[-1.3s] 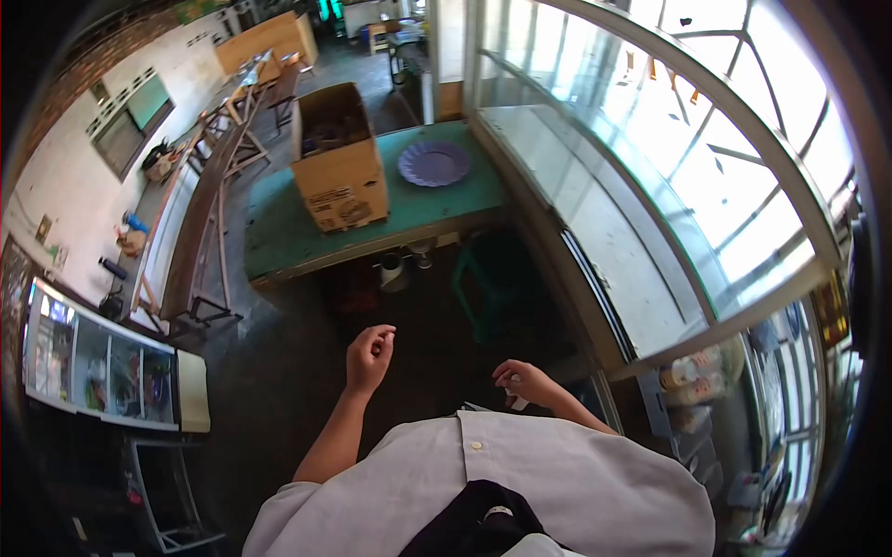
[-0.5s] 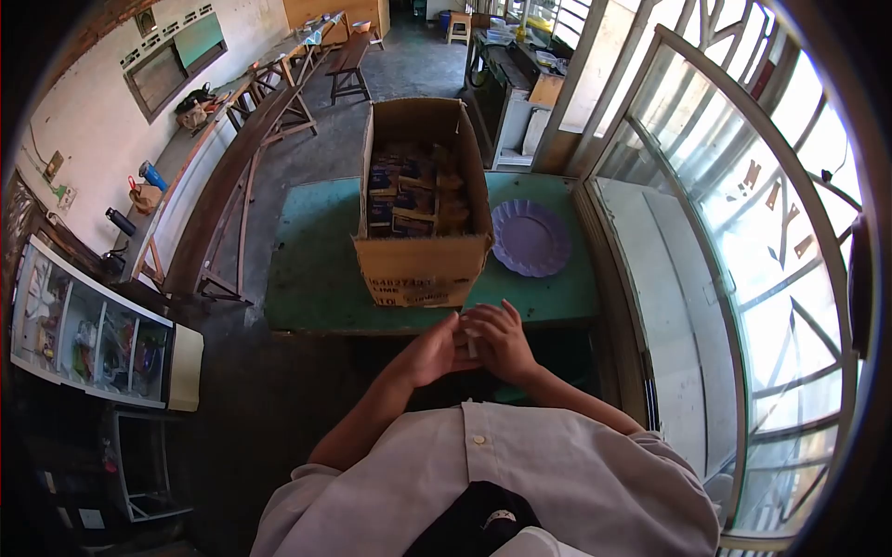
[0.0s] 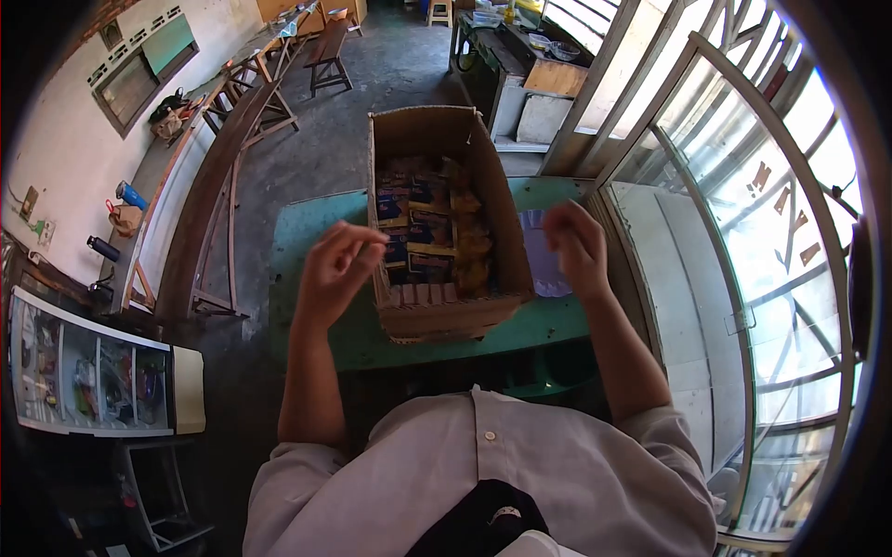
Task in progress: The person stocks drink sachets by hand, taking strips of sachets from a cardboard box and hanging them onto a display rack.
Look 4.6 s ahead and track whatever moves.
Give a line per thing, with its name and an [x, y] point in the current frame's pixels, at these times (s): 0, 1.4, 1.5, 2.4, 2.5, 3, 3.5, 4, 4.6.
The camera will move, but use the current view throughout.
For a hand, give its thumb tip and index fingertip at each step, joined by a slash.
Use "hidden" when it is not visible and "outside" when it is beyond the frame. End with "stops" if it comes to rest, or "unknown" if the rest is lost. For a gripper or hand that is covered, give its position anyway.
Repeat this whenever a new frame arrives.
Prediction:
blue and gold sachet strip: [429, 230] [393, 173] [353, 147] [580, 99] [670, 159] outside outside outside outside
blue and gold sachet strip: [393, 223] [337, 104] [272, 98] [294, 253] [373, 323] [584, 553] outside outside hidden
left hand: [378, 246]/[378, 246] [302, 88]/[349, 45] [232, 98]/[274, 29] [207, 277]/[357, 149] [272, 384]/[501, 270] outside outside outside unknown
right hand: [557, 231]/[546, 230] [420, 130]/[412, 116] [434, 130]/[434, 122] [635, 106]/[637, 96] [755, 188]/[750, 187] unknown

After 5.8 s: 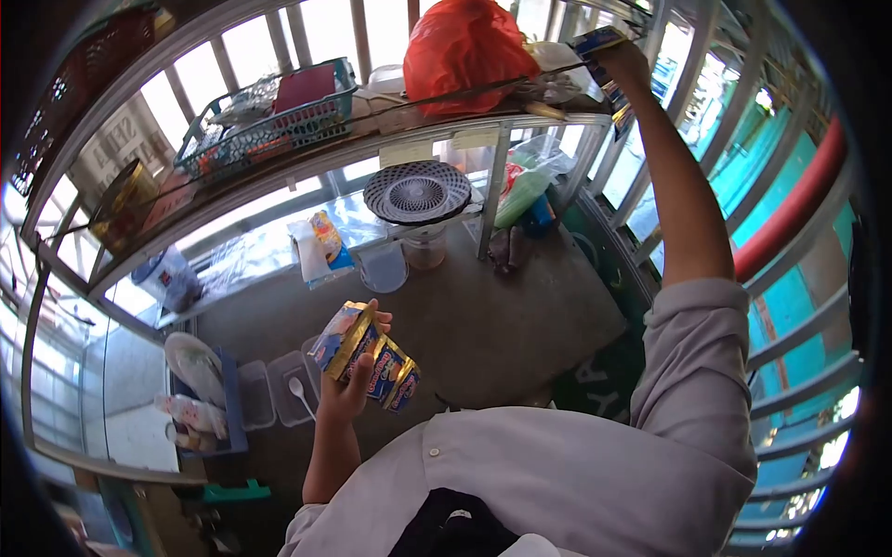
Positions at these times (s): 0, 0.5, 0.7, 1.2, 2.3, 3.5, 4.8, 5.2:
blue and gold sachet strip: [605, 67] [647, 114] [660, 122] [638, 129] [640, 103] [685, 146] stops
blue and gold sachet strip: [362, 355] [436, 361] [475, 350] [508, 350] [512, 344] [524, 263] [589, 245] [687, 227]
left hand: [369, 358]/[370, 308] [458, 358]/[438, 318] [494, 345]/[474, 308] [526, 340]/[509, 307] [530, 337]/[513, 305] [520, 240]/[508, 246] [575, 189]/[589, 206] [665, 217]/[684, 199]
right hand: [587, 47]/[603, 43] [618, 51]/[632, 62] [624, 62]/[627, 71] [608, 102]/[616, 71] [613, 59]/[618, 63] [525, 296]/[522, 290] [601, 222]/[602, 201] [572, 205]/[613, 177]

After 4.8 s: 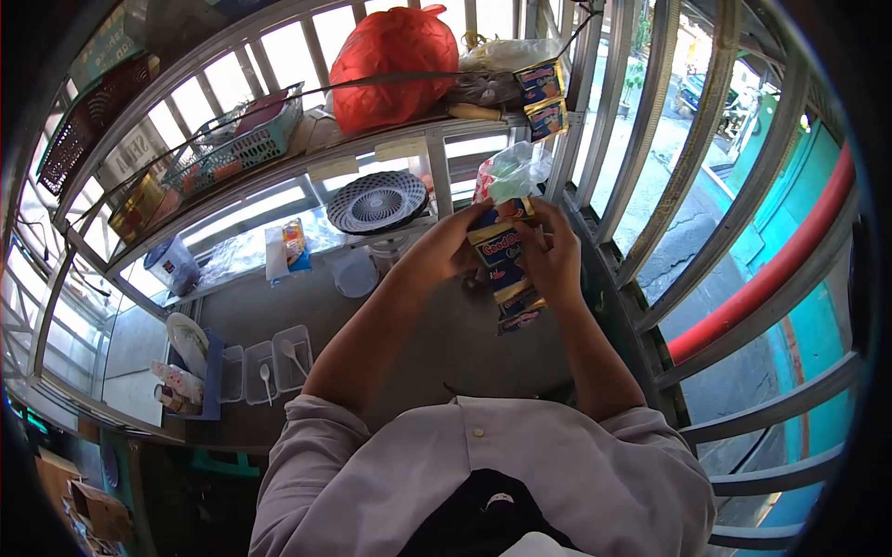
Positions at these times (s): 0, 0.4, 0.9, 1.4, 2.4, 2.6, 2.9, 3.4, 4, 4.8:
blue and gold sachet strip: [505, 259] [641, 240] [579, 84] [589, 158] [485, 143] [485, 102] [508, 125] [490, 110] [500, 129] [349, 270]
left hand: [484, 195]/[511, 213] [580, 220]/[612, 195] [436, 112]/[432, 81] [442, 60]/[444, 56] [439, 71]/[441, 63] [440, 76]/[442, 69] [440, 84]/[440, 78] [441, 85]/[436, 80] [411, 169]/[413, 138] [257, 553]/[251, 546]
right hand: [517, 232]/[523, 206] [504, 214]/[549, 179] [511, 76]/[532, 39] [543, 91]/[540, 55] [485, 108]/[482, 64] [509, 88]/[517, 50] [486, 91]/[504, 61] [495, 96]/[506, 59] [506, 101]/[515, 64] [256, 428]/[240, 415]

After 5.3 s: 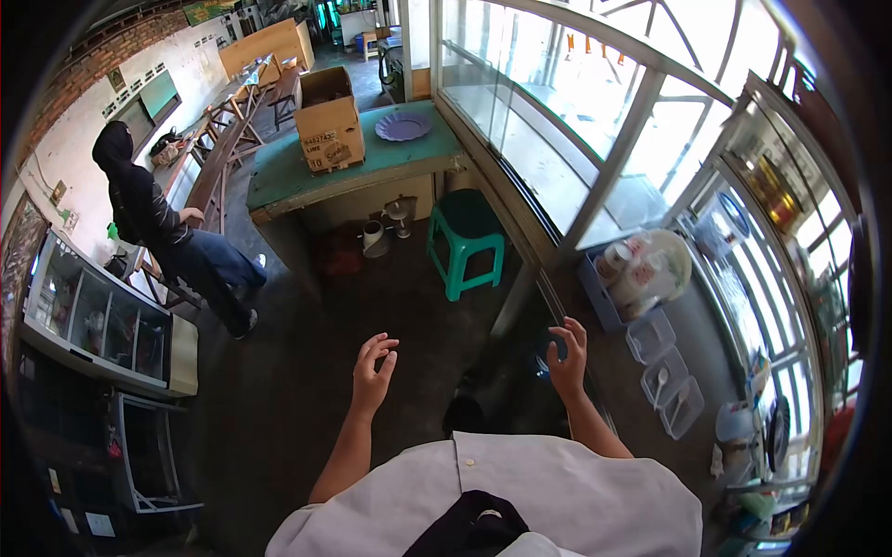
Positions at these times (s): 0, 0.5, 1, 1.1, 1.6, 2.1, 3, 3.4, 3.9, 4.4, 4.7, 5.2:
brown sachet strip: hidden hidden hidden hidden hidden [315, 105] [414, 46] [534, 171] [547, 377] [650, 473] [686, 508] [721, 543]
brown sachet strip: hidden hidden hidden hidden hidden hidden [410, 43] [498, 141] [624, 372] [750, 431] [751, 457] [800, 457]
left hand: [394, 353]/[396, 344] [340, 197]/[340, 190] [289, 110]/[291, 109] [291, 99]/[292, 98] [298, 108]/[298, 101] [301, 107]/[300, 100] [394, 81]/[427, 76] [495, 142]/[542, 170] [644, 362]/[643, 382] [697, 460]/[702, 464] [719, 477]/[737, 479] [807, 439]/[809, 444]
right hand: [555, 345]/[554, 331] [461, 201]/[454, 197] [397, 118]/[391, 116] [373, 96]/[367, 93] [310, 120]/[313, 115] [319, 82]/[312, 76] [428, 44]/[413, 26] [494, 199]/[500, 158] [577, 373]/[604, 370] [679, 428]/[701, 431] [713, 423]/[732, 428] [746, 499]/[758, 503]

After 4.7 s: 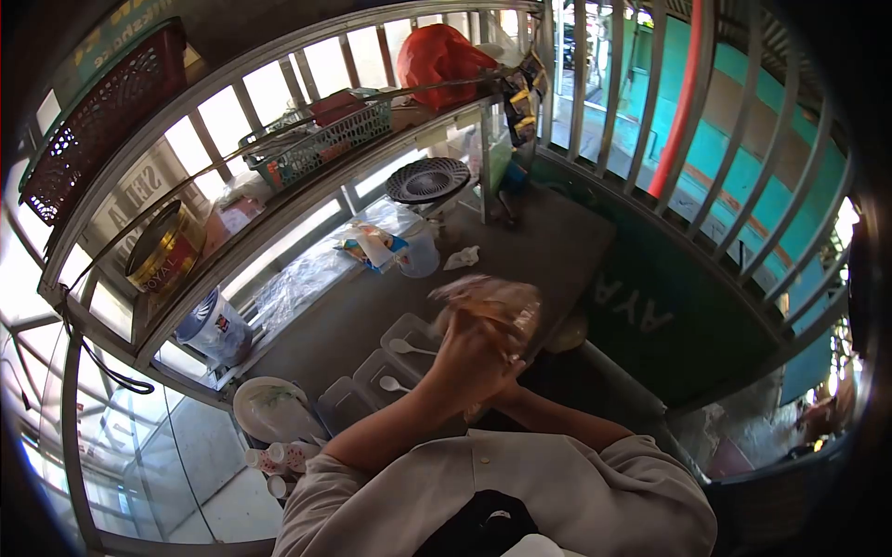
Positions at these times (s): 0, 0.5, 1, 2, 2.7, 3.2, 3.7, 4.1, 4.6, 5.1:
blue and gold sachet strip: [519, 107] [519, 107] hidden hidden hidden [543, 81] [552, 81] stops
brown sachet strip: [549, 349] [566, 233] [512, 126] [510, 127] [538, 132] [500, 124] [497, 123] [515, 123] [520, 129] [554, 92]
brown sachet strip: [491, 306] [489, 195] [432, 232] [466, 236] [489, 233] [501, 244] [488, 257] [484, 257] [482, 262] [481, 253]
left hand: [522, 362]/[523, 326] [465, 195]/[467, 175] [417, 216]/[403, 201] [453, 217]/[436, 203] [477, 208]/[459, 195] [479, 214]/[462, 201] [468, 230]/[455, 216] [466, 231]/[455, 218] [462, 235]/[452, 222] [441, 203]/[474, 206]
right hand: [445, 366]/[449, 335] [516, 224]/[519, 201] [495, 93]/[488, 67] [492, 90]/[491, 88] [500, 80]/[504, 91] [507, 108]/[505, 96] [498, 103]/[498, 106] [498, 84]/[488, 84] [498, 106]/[493, 104] [500, 171]/[496, 158]

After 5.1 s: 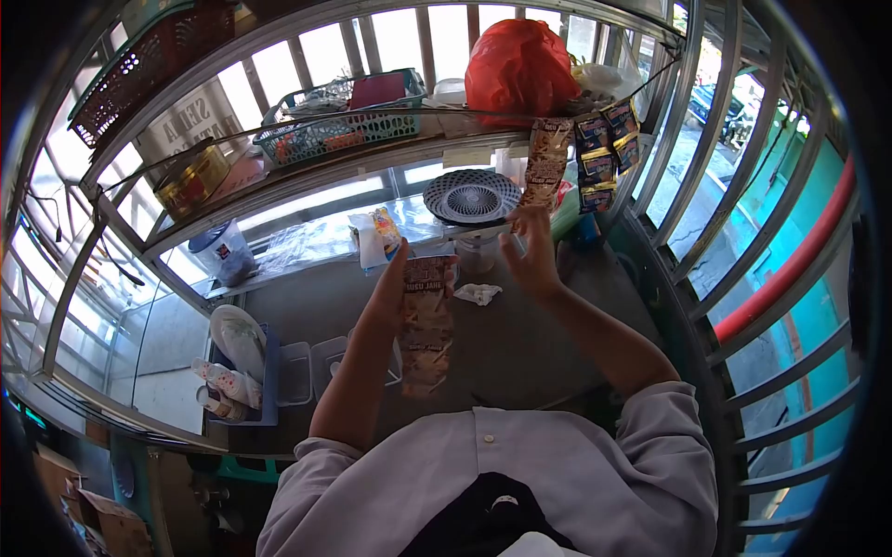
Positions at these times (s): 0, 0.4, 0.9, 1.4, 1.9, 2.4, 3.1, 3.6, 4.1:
brown sachet strip: [426, 320] [481, 286] [515, 257] [638, 302] [598, 209] [554, 190] [551, 150] [546, 200] [538, 215]
left hand: [411, 246]/[453, 264] [475, 230]/[493, 245] [525, 193]/[528, 187] [581, 252]/[594, 242] [476, 134]/[477, 115] [488, 127]/[488, 124] [492, 125]/[491, 121] [492, 119]/[495, 117] [489, 123]/[487, 121]
right hand: [512, 233]/[515, 215] [516, 286]/[514, 277] [545, 233]/[545, 213] [531, 235]/[564, 213] [550, 179]/[564, 158] [545, 137]/[548, 115] [571, 80]/[575, 62] [528, 114]/[535, 121] [549, 105]/[552, 121]

